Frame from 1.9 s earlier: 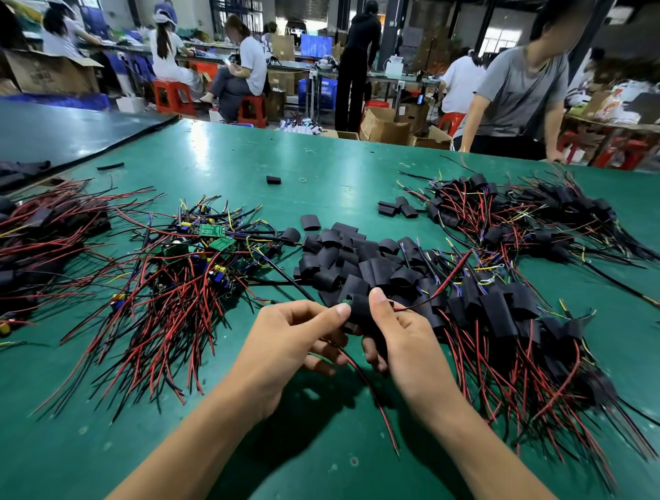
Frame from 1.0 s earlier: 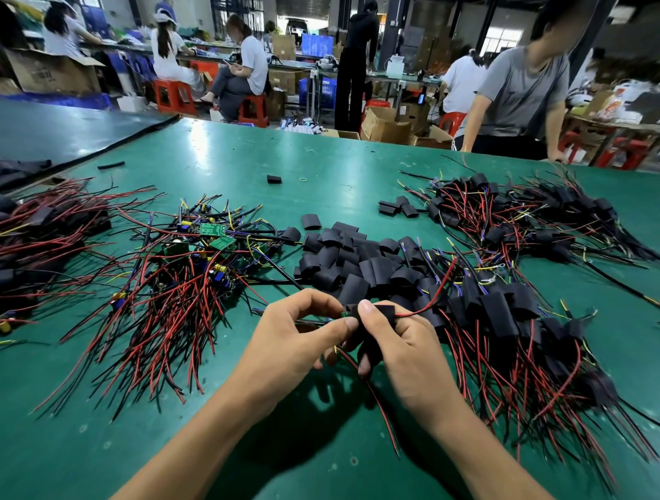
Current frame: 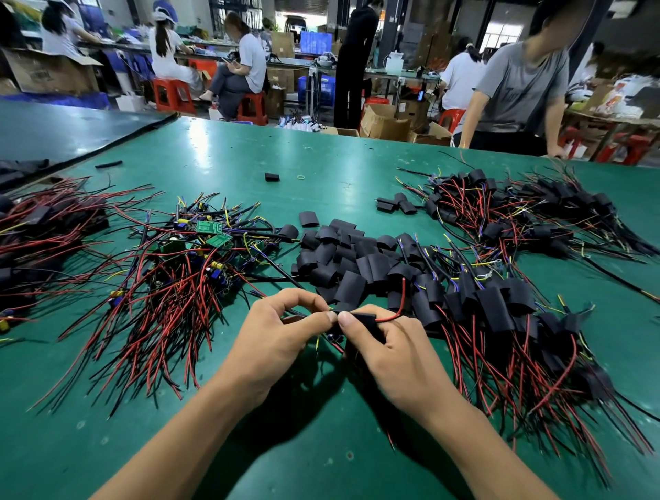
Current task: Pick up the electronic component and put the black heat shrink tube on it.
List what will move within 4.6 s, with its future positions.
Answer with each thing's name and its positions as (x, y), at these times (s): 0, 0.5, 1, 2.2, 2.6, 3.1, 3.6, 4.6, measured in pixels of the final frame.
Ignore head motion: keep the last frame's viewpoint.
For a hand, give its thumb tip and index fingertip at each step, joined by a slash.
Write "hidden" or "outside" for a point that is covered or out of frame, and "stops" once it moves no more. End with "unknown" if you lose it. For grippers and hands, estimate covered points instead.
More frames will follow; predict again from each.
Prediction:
circuit board with red and black wires: (339, 320) (341, 315) (343, 314) (353, 313) (347, 304) (350, 306) (348, 310) (344, 300)
black heat shrink tube: (358, 323) (356, 317) (367, 317) (377, 308) (374, 305) (378, 303) (376, 307) (360, 297)
left hand: (332, 315)/(327, 314) (332, 314)/(331, 312) (343, 324)/(341, 321) (349, 326)/(348, 316) (343, 318)/(345, 310) (350, 326)/(349, 314) (341, 310)/(339, 321) (333, 301)/(334, 308)
right hand: (341, 315)/(338, 334) (348, 302)/(347, 343) (343, 316)/(345, 322) (354, 303)/(356, 297) (349, 319)/(354, 299) (349, 321)/(350, 296) (349, 327)/(343, 294) (375, 284)/(355, 280)

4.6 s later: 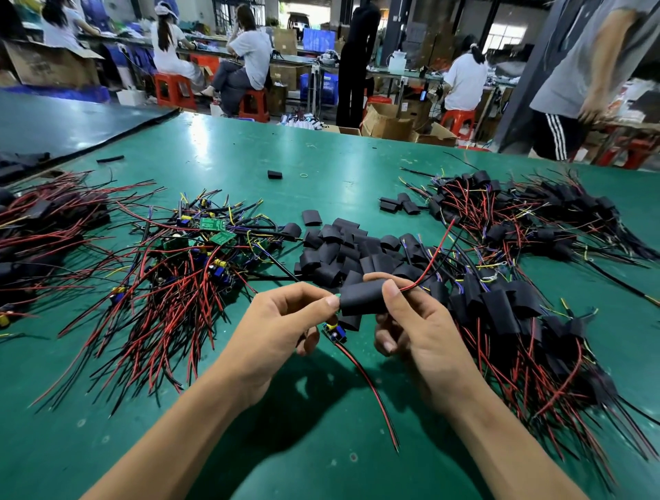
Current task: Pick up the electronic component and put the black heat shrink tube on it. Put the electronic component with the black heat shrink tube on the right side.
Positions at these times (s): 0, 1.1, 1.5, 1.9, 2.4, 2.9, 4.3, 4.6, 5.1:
circuit board with red and black wires: (349, 301) (346, 294) (342, 295) (383, 279) (479, 284) stops
black heat shrink tube: (364, 298) (361, 294) (351, 295) (386, 279) (480, 283) stops
circuit board with red and black wires: (334, 331) (334, 331) (334, 331) (334, 331) (334, 331) (315, 328) (310, 272) (291, 276) (279, 275)
black heat shrink tube: hidden hidden hidden hidden (391, 321) (396, 323) (402, 315) (408, 300) (416, 298)
left hand: (338, 302)/(340, 309) (331, 295)/(339, 299) (325, 295)/(330, 297) (310, 279)/(313, 280) (323, 310)/(320, 287) (330, 331)/(330, 313) (307, 275)/(314, 272) (290, 273)/(292, 272) (276, 270)/(278, 271)
right hand: (382, 285)/(361, 281) (384, 289)/(367, 269) (374, 289)/(358, 274) (394, 277)/(379, 291) (462, 267)/(438, 287) (377, 329)/(389, 307) (387, 290)/(381, 300) (399, 286)/(397, 288) (411, 289)/(416, 290)

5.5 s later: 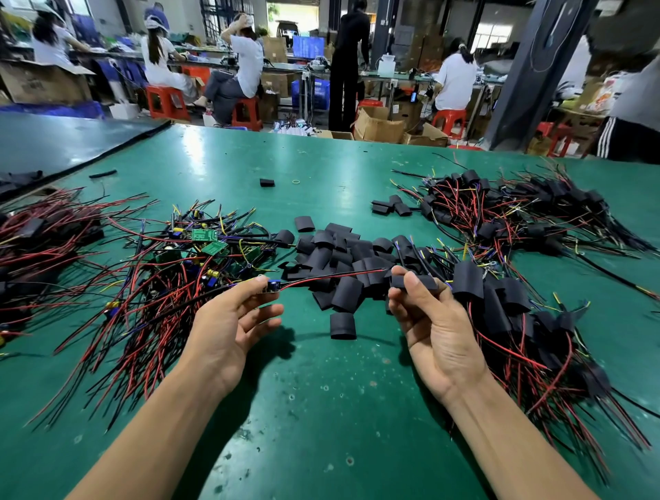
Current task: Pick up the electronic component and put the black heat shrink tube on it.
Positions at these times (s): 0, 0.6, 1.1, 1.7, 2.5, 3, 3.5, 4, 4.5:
circuit board with red and black wires: (267, 287) (282, 287) (338, 296) (338, 301) (337, 300) (340, 302) (337, 300) (339, 303) (353, 294)
black heat shrink tube: (412, 283) (396, 287) (374, 295) (369, 298) (364, 301) (362, 302) (356, 302) (346, 304) (354, 294)
left hand: (265, 281)/(268, 283) (282, 281)/(284, 282) (324, 299)/(337, 291) (329, 304)/(342, 300) (332, 300)/(338, 301) (339, 300)/(349, 300) (330, 294)/(325, 296) (324, 300)/(335, 290) (316, 294)/(335, 296)
right hand: (405, 280)/(410, 269) (391, 285)/(396, 271) (367, 297)/(363, 281) (363, 302)/(363, 282) (350, 310)/(360, 286) (345, 311)/(352, 287) (358, 294)/(358, 292) (344, 308)/(345, 287) (363, 288)/(346, 301)

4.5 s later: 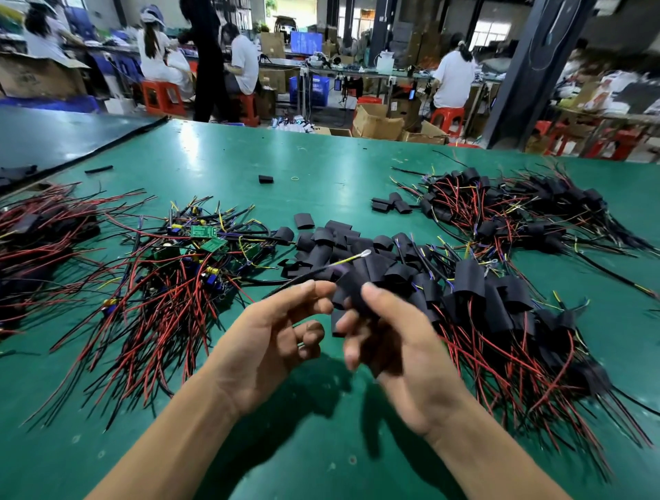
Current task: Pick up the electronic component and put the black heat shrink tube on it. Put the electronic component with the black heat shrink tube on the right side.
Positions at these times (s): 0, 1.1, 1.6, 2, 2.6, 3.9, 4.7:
circuit board with red and black wires: (356, 292) (516, 295) stops
black heat shrink tube: (357, 292) (516, 294) stops
circuit board with red and black wires: hidden (195, 235) (226, 246) (348, 330) (376, 294) (336, 290) (293, 289)
left hand: (318, 292)/(337, 294) (232, 280)/(180, 251) (283, 294)/(294, 298) (350, 350)/(364, 363) (340, 330)/(341, 312) (336, 306)/(343, 286) (297, 286)/(281, 282)
right hand: (366, 286)/(349, 300) (351, 323)/(352, 326) (349, 331)/(350, 320) (341, 342)/(339, 307) (375, 288)/(367, 282) (342, 321)/(336, 301) (349, 321)/(348, 307)

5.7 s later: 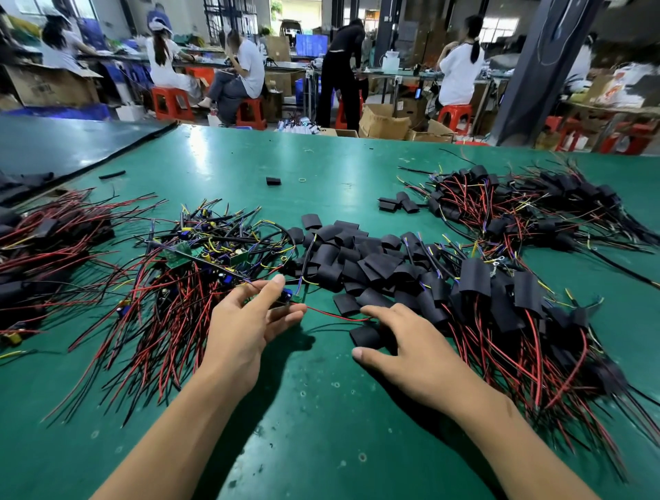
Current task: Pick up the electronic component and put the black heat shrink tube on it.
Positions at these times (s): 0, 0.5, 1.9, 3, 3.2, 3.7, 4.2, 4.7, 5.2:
circuit board with red and black wires: (280, 295) (276, 280) (295, 280) (345, 292) (348, 292) (346, 295) (350, 296) stops
black heat shrink tube: (367, 336) (385, 324) (401, 290) (376, 295) (379, 295) (376, 296) (376, 295) (382, 294) (377, 295)
left hand: (282, 277)/(277, 284) (277, 278)/(277, 275) (293, 279)/(301, 275) (339, 294)/(352, 292) (343, 299)/(356, 294) (337, 300)/(354, 294) (343, 304)/(357, 292) (350, 297)/(360, 307) (347, 292)/(359, 313)
right hand: (352, 352)/(359, 301) (363, 327)/(378, 313) (387, 294)/(385, 281) (364, 303)/(362, 293) (366, 300)/(363, 287) (362, 301)/(360, 289) (369, 296)/(359, 295) (370, 294)/(362, 287) (379, 287)/(361, 273)

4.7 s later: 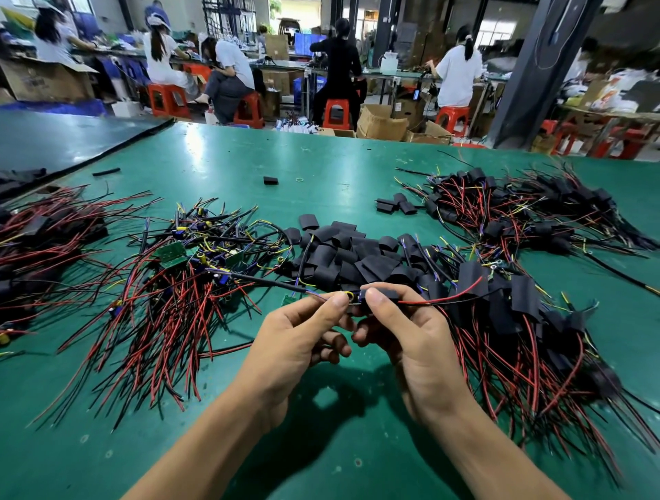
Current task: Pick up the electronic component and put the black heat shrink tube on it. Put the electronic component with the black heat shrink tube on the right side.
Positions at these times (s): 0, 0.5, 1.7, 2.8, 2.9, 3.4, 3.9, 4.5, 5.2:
circuit board with red and black wires: (356, 297) (351, 296) (351, 299) (351, 300) (350, 298) (348, 300) (350, 301) (344, 323) (476, 282)
black heat shrink tube: (381, 297) (375, 298) (370, 298) (362, 298) (360, 297) (353, 298) (354, 300) (346, 323) (476, 280)
left hand: (348, 300)/(358, 310) (345, 295)/(357, 316) (345, 302)/(363, 311) (341, 300)/(362, 290) (341, 300)/(360, 289) (337, 302)/(351, 294) (339, 302)/(357, 292) (341, 322)/(334, 316) (311, 318)/(297, 287)
right hand: (368, 297)/(360, 290) (377, 289)/(359, 275) (376, 294)/(365, 292) (375, 288)/(356, 275) (383, 285)/(359, 274) (376, 293)/(352, 277) (374, 292)/(350, 280) (341, 309)/(326, 329) (456, 273)/(411, 278)

